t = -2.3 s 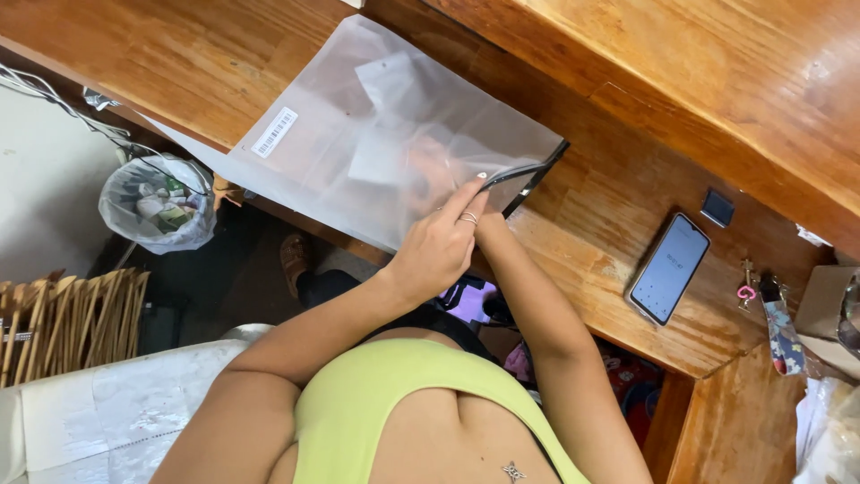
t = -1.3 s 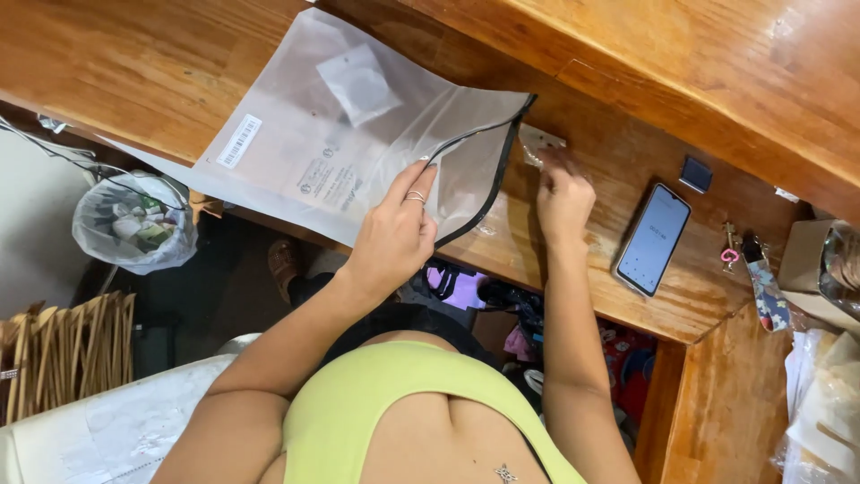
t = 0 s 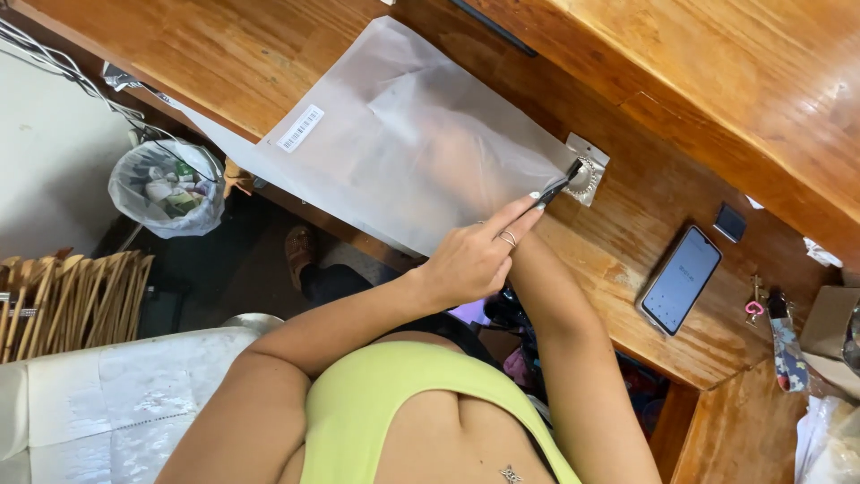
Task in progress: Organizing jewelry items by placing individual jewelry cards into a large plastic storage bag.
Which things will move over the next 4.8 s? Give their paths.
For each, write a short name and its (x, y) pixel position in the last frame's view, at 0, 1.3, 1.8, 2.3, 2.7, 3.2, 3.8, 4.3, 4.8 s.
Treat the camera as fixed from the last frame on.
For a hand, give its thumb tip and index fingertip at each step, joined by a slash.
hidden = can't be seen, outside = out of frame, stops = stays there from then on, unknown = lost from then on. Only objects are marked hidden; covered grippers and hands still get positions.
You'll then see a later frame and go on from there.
large frosted plastic zip bag: (410, 145) (411, 136) (415, 136) (416, 135) (416, 128) (411, 123) (425, 126) stops
pearl bracelet on packaged card: (583, 171) (583, 171) (583, 171) (583, 171) (583, 171) (587, 164) (574, 186) (588, 187) (573, 215)
silver beaded bracelet on packaged card: (410, 110) (632, 202) (623, 197) (629, 197) stops
left hand: (498, 249)/(540, 207) (477, 238)/(518, 198) (481, 243)/(522, 208) (474, 230)/(512, 198) (479, 213)/(517, 199) (480, 212)/(504, 191) (482, 212)/(519, 195) (479, 225)/(517, 192) (480, 237)/(533, 193)
right hand: (421, 158)/(421, 129) (623, 217)/(670, 222) (612, 218)/(653, 226) (623, 213)/(646, 206) (591, 220)/(608, 205) (540, 183)/(584, 153) (555, 206)/(597, 190) (573, 208)/(605, 198) (582, 227)/(593, 209)

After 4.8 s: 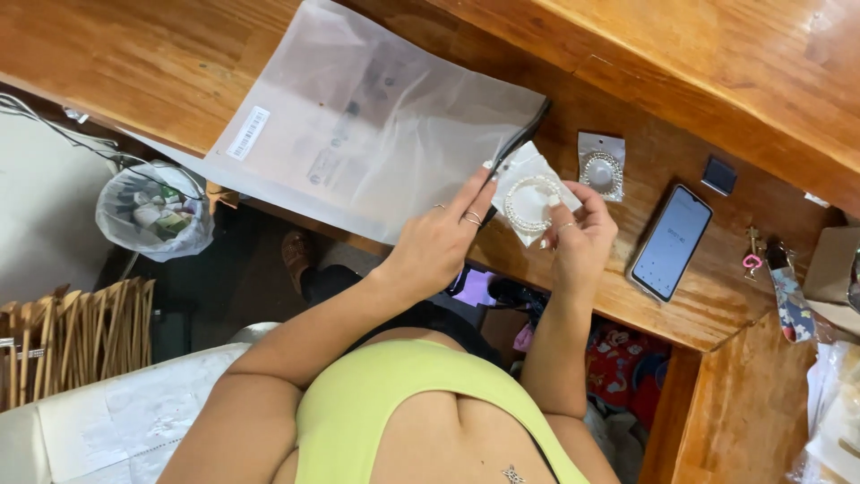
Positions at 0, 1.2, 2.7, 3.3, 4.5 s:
large frosted plastic zip bag: (374, 128) (393, 135) (395, 137) (392, 133) (386, 141)
pearl bracelet on packaged card: (532, 196) (382, 99) stops
silver beaded bracelet on packaged card: (601, 167) (601, 167) (412, 179) (366, 152) (366, 152)
left hand: (446, 229)/(492, 177) (455, 231)/(487, 186) (473, 241)/(515, 209) (474, 242)/(501, 231) (553, 101)/(553, 100)
right hand: (555, 203)/(564, 182) (528, 181)/(530, 170) (455, 179)/(450, 143) (494, 202)/(494, 184) (545, 135)/(539, 140)

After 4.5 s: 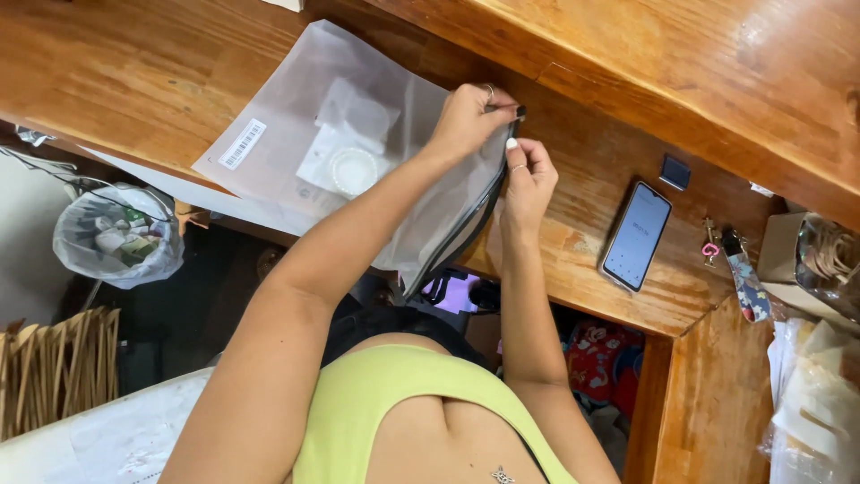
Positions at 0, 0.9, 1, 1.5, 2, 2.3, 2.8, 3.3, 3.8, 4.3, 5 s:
left hand: (518, 111)/(518, 110) (515, 98)/(519, 96) (510, 110)/(518, 87) (436, 306)/(430, 277) (431, 277)/(427, 278) (424, 288)/(419, 287) (406, 294)/(405, 298) (403, 298)/(400, 296) (452, 289)/(424, 260) (419, 224)/(424, 196) (456, 243)/(477, 205)
right hand: (513, 143)/(508, 148) (431, 288)/(434, 298) (428, 292)/(430, 298) (440, 273)/(434, 265) (445, 272)/(431, 276) (453, 236)/(448, 239) (520, 175)/(513, 166) (531, 168)/(535, 138) (467, 225)/(498, 195) (474, 226)/(504, 202) (403, 176)/(394, 146)

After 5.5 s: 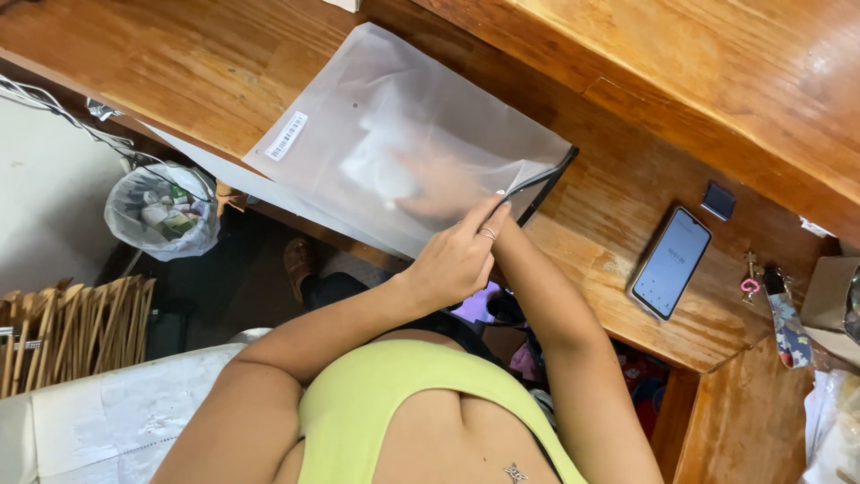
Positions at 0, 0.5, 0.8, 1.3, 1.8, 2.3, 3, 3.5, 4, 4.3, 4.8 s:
large frosted plastic zip bag: (406, 145) (409, 144) (405, 145) (405, 146) (406, 145) (403, 151) (391, 135) (389, 129) stops
pearl bracelet on packaged card: (399, 108) (399, 108) (399, 108) (399, 108) (399, 108) (406, 124) (529, 205) (578, 221) stops
silver beaded bracelet on packaged card: (383, 164) (416, 182) (467, 185) (585, 165) (576, 153) stops
left hand: (481, 245)/(504, 206) (489, 255)/(517, 211) (468, 239)/(495, 187) (469, 241)/(489, 185) (476, 240)/(507, 192) (481, 256)/(517, 206) (451, 224)/(488, 172) (451, 227)/(486, 190) (455, 228)/(487, 200) (460, 217)/(482, 199) (466, 226)/(485, 184)
right hand: (404, 203)/(400, 157) (419, 200)/(428, 162) (466, 235)/(481, 202) (566, 181)/(599, 162) (519, 197)/(518, 198) (415, 163)/(413, 128) (539, 217)/(532, 201) (576, 234)/(609, 223) (598, 266)/(598, 256) (588, 244)/(606, 227) (549, 235)/(603, 226)

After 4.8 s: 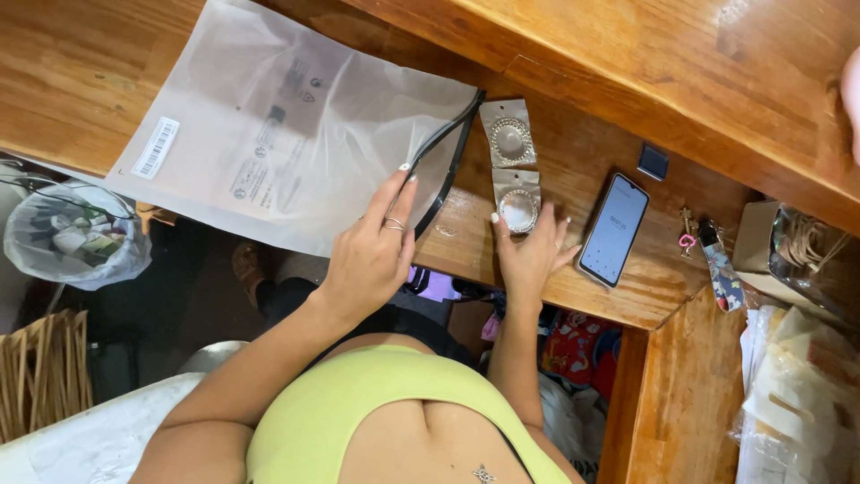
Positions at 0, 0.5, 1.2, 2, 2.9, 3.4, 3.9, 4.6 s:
large frosted plastic zip bag: (293, 132) (296, 140) (303, 147) (301, 142) (295, 141) (294, 143) (298, 143) (314, 149)
pearl bracelet on packaged card: (517, 202) (514, 219) (368, 141) (302, 105) stops
silver beaded bracelet on packaged card: (508, 133) (508, 133) (508, 133) (508, 133) (474, 201) (448, 227) (501, 205) (309, 155)
left hand: (403, 228)/(414, 183) (400, 241)/(426, 192) (410, 254)/(439, 202) (407, 242)/(436, 198) (407, 240)/(429, 191) (410, 238)/(431, 186) (411, 245)/(437, 192) (415, 254)/(448, 201)
right hand: (494, 219)/(547, 203) (527, 224)/(562, 204) (419, 135)/(418, 118) (526, 143)/(555, 123) (525, 204)/(553, 178) (430, 275)/(449, 202) (497, 207)/(521, 190) (380, 167)/(365, 126)

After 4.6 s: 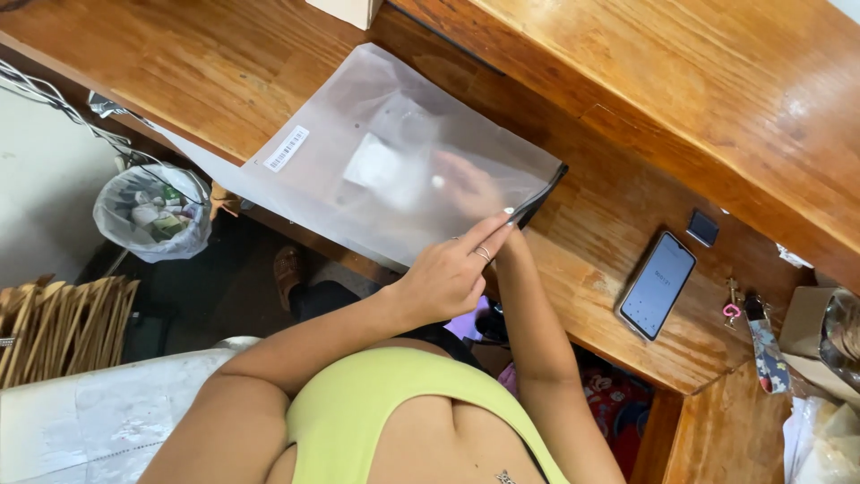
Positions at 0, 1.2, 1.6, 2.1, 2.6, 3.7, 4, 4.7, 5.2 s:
left hand: (469, 270)/(510, 224) (536, 137)/(541, 131) (538, 119)/(547, 115) (536, 130)/(543, 133) (551, 211)/(563, 159) (452, 295)/(459, 286) (446, 289)/(449, 288) (449, 301)/(445, 296) (478, 307)/(468, 273)
right hand: (445, 190)/(439, 152) (552, 140)/(542, 148) (519, 206)/(521, 222) (478, 278)/(487, 300) (481, 285)/(494, 276) (522, 223)/(519, 222) (547, 197)/(542, 188) (535, 230)/(563, 206) (498, 256)/(524, 237)

